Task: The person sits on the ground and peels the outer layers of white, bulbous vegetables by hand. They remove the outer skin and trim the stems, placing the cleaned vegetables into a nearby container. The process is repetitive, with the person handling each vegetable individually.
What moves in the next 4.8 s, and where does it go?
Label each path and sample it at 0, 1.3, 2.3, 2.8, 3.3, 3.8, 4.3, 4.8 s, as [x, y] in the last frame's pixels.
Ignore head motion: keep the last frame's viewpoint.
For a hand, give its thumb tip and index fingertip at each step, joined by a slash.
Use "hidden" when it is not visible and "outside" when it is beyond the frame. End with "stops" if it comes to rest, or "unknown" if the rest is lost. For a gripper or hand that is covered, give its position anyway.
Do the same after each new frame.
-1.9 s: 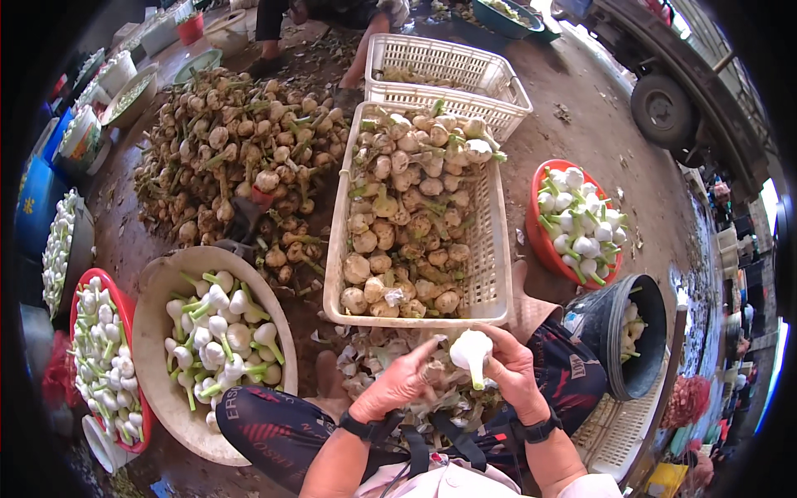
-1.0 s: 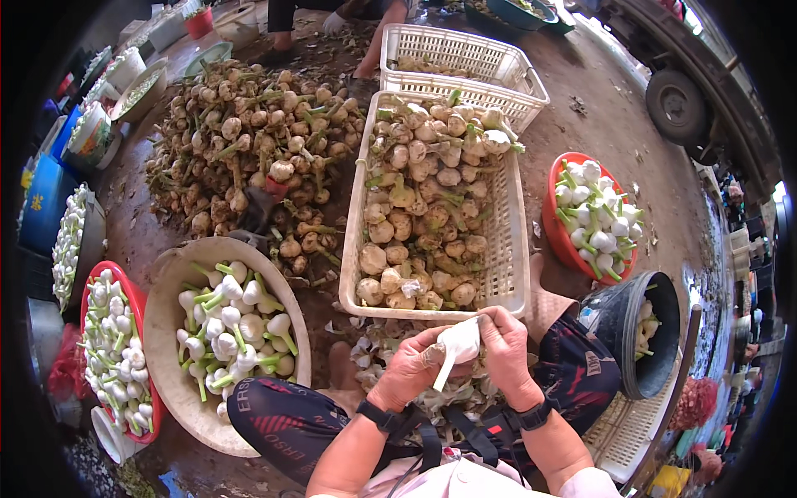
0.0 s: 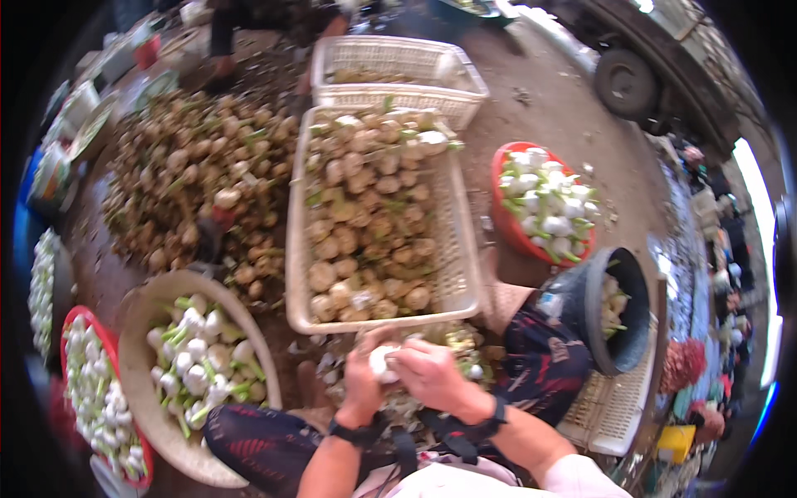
garlic bulb with green stem: hidden hidden [350, 170] [353, 263] [376, 351] [383, 359] [397, 339] [422, 338]
left hand: [370, 338]/[394, 330] [379, 353]/[396, 333] [357, 329]/[384, 319] [346, 327]/[356, 312] [374, 342]/[374, 327] [375, 347]/[372, 327] [377, 353]/[375, 345] [420, 364]/[421, 336]
right hand: [389, 369]/[389, 352] [398, 369]/[374, 353] [358, 183]/[346, 161] [348, 277]/[358, 246] [396, 368]/[374, 360] [398, 369]/[380, 359] [400, 344]/[400, 310] [432, 338]/[432, 320]

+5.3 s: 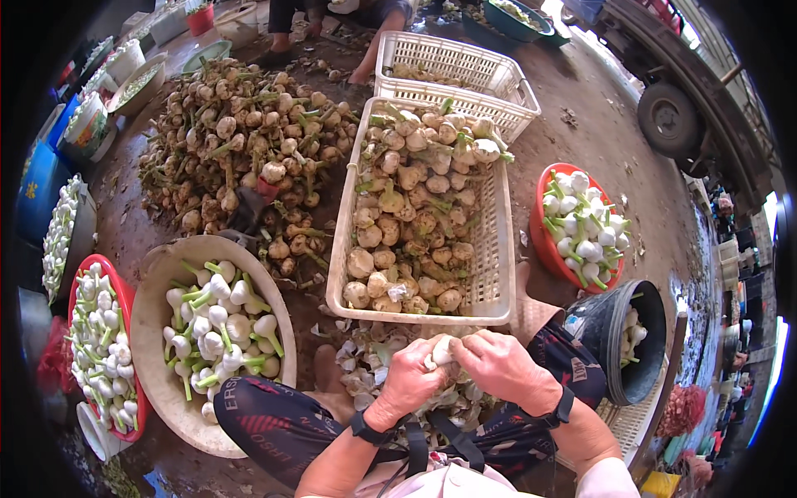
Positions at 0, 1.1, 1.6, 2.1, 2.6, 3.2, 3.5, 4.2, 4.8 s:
garlic bulb with green stem: [443, 352] [448, 321] hidden hidden hidden hidden hidden hidden hidden
garlic bulb with green stem: hidden hidden hidden [403, 297] [426, 336] [438, 332] [449, 343] [444, 359] [439, 340]
left hand: [455, 369]/[447, 335] [436, 342]/[444, 341] [426, 338]/[432, 330] [421, 325]/[394, 298] [404, 322]/[409, 311] [405, 342]/[406, 323] [413, 350]/[415, 335] [452, 364]/[451, 346] [420, 342]/[438, 323]
right hand: [469, 362]/[460, 347] [462, 313]/[455, 310] [400, 265]/[397, 252] [429, 288]/[425, 280] [429, 360]/[444, 322] [456, 324]/[438, 323] [452, 358]/[450, 317] [465, 366]/[464, 352] [468, 342]/[464, 338]

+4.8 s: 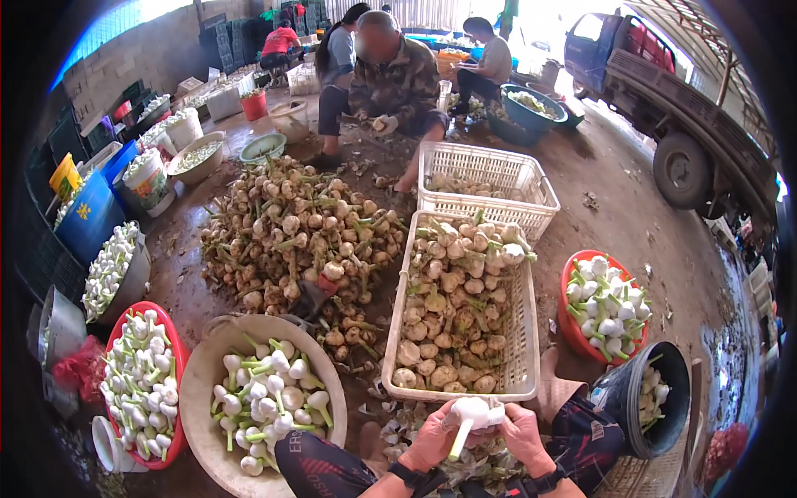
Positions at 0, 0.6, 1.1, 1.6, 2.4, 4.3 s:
garlic bulb with green stem: [471, 412] [464, 417] [448, 413] [382, 402] hidden hidden
left hand: [455, 412]/[471, 399] [458, 405]/[468, 408] [432, 395]/[467, 406] [349, 400]/[380, 395] [410, 389]/[422, 385] [432, 413]/[435, 409]
right hand: [496, 414]/[492, 411] [481, 417]/[477, 408] [480, 444]/[483, 442] [466, 363]/[460, 371] [443, 349]/[444, 334] [489, 407]/[480, 380]

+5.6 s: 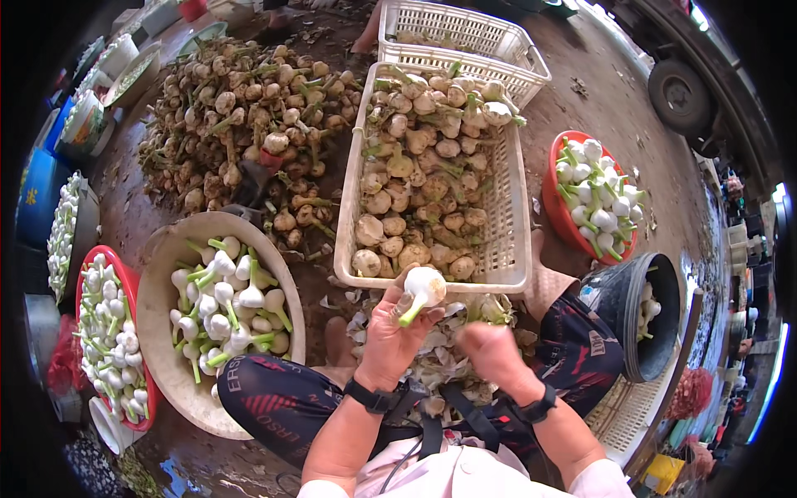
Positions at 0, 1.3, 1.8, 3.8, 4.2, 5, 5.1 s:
garlic bulb with green stem: [425, 286] [432, 308] [420, 324] [418, 337] [435, 348] [433, 342] [432, 342]
garlic bulb with green stem: hidden hidden [464, 226] [536, 303] [456, 317] [452, 301] [431, 285]
left hand: [408, 294]/[420, 272] [417, 296]/[426, 274] [411, 283]/[419, 272] [429, 318]/[433, 304] [459, 320]/[462, 307] [437, 309]/[447, 291] [422, 299]/[435, 281]
right hand: [458, 337]/[465, 333] [454, 234]/[461, 226] [465, 236]/[466, 208] [532, 321]/[529, 284] [476, 332]/[474, 310] [482, 314]/[485, 313] [461, 333]/[473, 338]

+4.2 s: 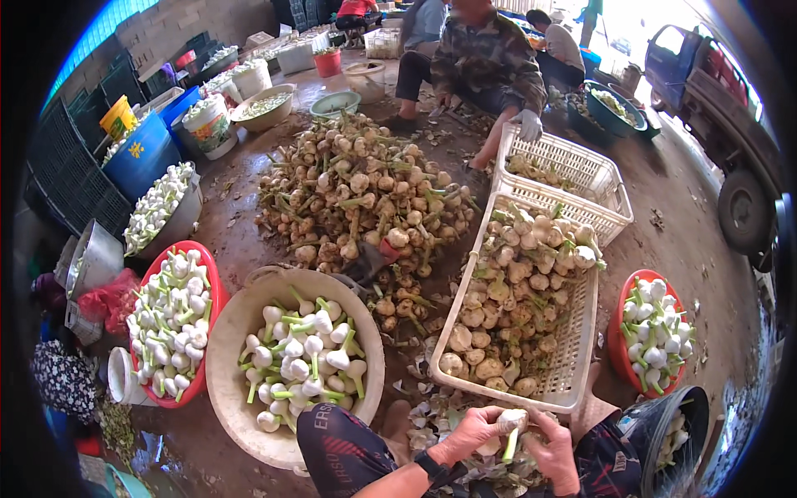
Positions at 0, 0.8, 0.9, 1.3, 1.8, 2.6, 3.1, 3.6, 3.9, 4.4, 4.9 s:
garlic bulb with green stem: [488, 443] [489, 438] [489, 437] [489, 434] [481, 429] [476, 429] [512, 412] [652, 370] hidden hidden hidden
garlic bulb with green stem: [513, 422] [513, 409] [503, 393] [505, 404] [494, 396] [458, 377] hidden hidden hidden hidden hidden
garlic bulb with green stem: hidden hidden hidden hidden hidden hidden hidden hidden hidden [512, 310] [508, 333]
left hand: [515, 425]/[519, 416] [502, 412]/[513, 401] [494, 402]/[506, 391] [506, 413]/[505, 394] [477, 393]/[500, 394] [460, 385]/[487, 386] [470, 384]/[501, 387] [487, 397]/[502, 401] [489, 397]/[499, 398] [494, 391]/[503, 388] [486, 388]/[487, 383]
right hand: [525, 436]/[529, 419] [533, 425]/[535, 425] [511, 437]/[518, 444] [520, 411]/[522, 408] [499, 442]/[512, 445] [474, 365]/[462, 355] [521, 417]/[523, 397] [653, 369]/[660, 355] [515, 312]/[524, 301] [508, 322]/[522, 311] [493, 401]/[498, 377]

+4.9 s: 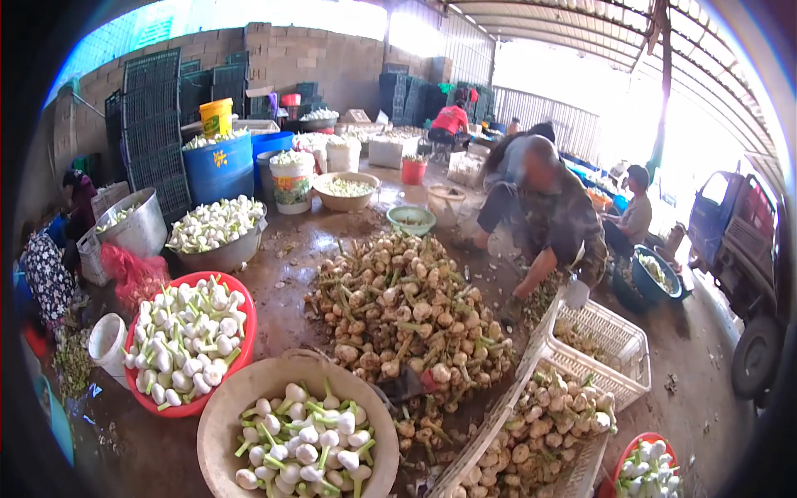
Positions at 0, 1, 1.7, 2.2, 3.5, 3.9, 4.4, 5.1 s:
garlic bulb with green stem: [515, 479] outside outside outside outside stops

